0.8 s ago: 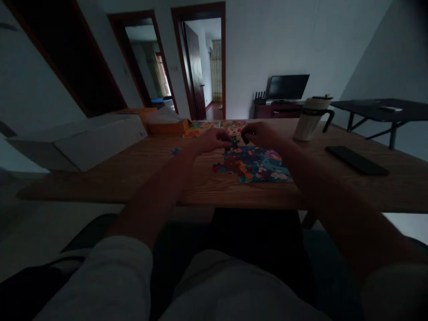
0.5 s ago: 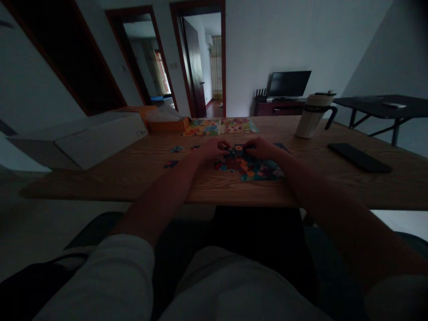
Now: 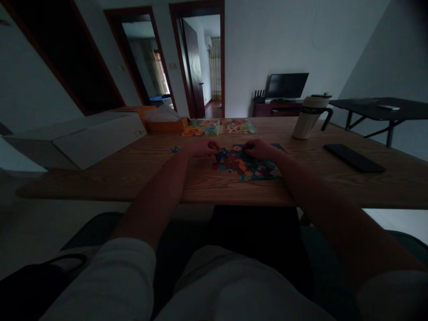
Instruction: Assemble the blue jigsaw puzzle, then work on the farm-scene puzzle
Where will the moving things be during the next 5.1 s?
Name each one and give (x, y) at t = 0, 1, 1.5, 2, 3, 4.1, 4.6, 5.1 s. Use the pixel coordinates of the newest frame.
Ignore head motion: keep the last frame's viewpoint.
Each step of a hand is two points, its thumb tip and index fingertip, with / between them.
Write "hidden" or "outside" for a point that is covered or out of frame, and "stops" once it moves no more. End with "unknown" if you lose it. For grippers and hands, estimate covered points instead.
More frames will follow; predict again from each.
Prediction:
dark blue patterned puzzle piece: (221, 155) (229, 148) stops
dark blue corner puzzle piece: hidden hidden hidden hidden (239, 139) (229, 140) (220, 147) (219, 147)
left hand: (217, 154)/(218, 152) (229, 143)/(230, 140) (229, 146)/(229, 146) (232, 149)/(233, 147) (230, 134)/(234, 130) (223, 142)/(226, 135) (220, 149)/(225, 146) (219, 148)/(223, 147)
right hand: (247, 152)/(241, 151) (246, 152)/(239, 152) (246, 152)/(240, 152) (246, 152)/(240, 152) (243, 143)/(240, 130) (239, 145)/(234, 140) (241, 149)/(238, 143) (241, 150)/(237, 147)

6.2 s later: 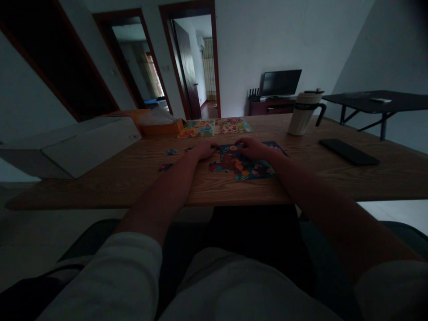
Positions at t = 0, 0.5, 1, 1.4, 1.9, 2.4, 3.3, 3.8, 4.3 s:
red and blue puzzle piece: (188, 149) (188, 149) (188, 149) (191, 149) (203, 152) (203, 153) (207, 152) (210, 155) (214, 161)
left hand: (215, 149)/(219, 148) (198, 135)/(200, 129) (175, 151)/(179, 147) (193, 155)/(195, 147) (201, 151)/(202, 141) (202, 152)/(204, 148) (204, 157)/(205, 146) (212, 154)/(209, 150) (216, 159)/(213, 157)

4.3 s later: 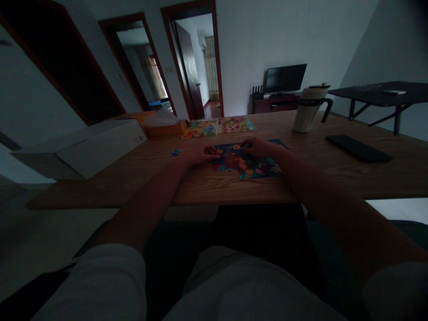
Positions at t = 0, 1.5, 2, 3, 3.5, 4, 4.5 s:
purple and navy puzzle piece: (171, 167) (171, 167) (172, 167) (200, 155) (198, 157) (210, 149) (215, 151)
left hand: (220, 158)/(217, 156) (181, 150)/(179, 146) (180, 166)/(180, 160) (206, 162)/(206, 151) (202, 153)/(203, 152) (214, 150)/(212, 145) (216, 148)/(217, 145)

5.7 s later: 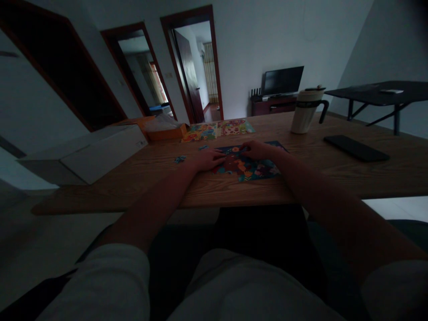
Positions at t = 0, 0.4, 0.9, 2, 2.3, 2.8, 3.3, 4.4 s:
teal patterned puzzle piece: (180, 160) (180, 160) (180, 160) (181, 159) (188, 161) (203, 163) (204, 160) (215, 174)
left hand: (225, 160)/(227, 157) (225, 161)/(226, 156) (223, 162)/(224, 158) (185, 157)/(181, 151) (192, 161)/(196, 152) (205, 168)/(206, 155) (206, 167)/(206, 158) (220, 172)/(217, 165)

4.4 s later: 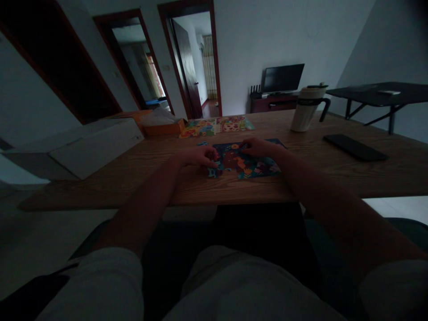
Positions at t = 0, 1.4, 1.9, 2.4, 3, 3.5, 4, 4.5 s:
teal patterned puzzle piece: (213, 171) (226, 169) (226, 168) (228, 170) stops
left hand: (219, 169)/(215, 162) (229, 162)/(222, 163) (233, 179)/(238, 170) (235, 178)/(243, 175) (235, 180)/(243, 177) (221, 168)/(220, 166) (210, 151)/(209, 148) (207, 150)/(205, 145)

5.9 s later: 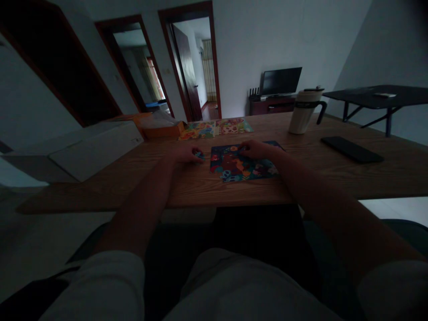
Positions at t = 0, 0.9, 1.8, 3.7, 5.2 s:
blue jigsaw puzzle: (247, 160) (247, 160) (247, 160) (241, 164) (226, 171)
light blue patterned puzzle piece: (199, 155) (214, 175) (216, 178) hidden hidden
left hand: (204, 162)/(202, 156) (217, 174)/(214, 164) (222, 177)/(214, 170) (259, 190)/(264, 171) (227, 248)/(235, 238)
right hand: (241, 154)/(237, 153) (240, 154)/(236, 152) (241, 154)/(237, 152) (264, 137)/(263, 139) (229, 170)/(223, 152)

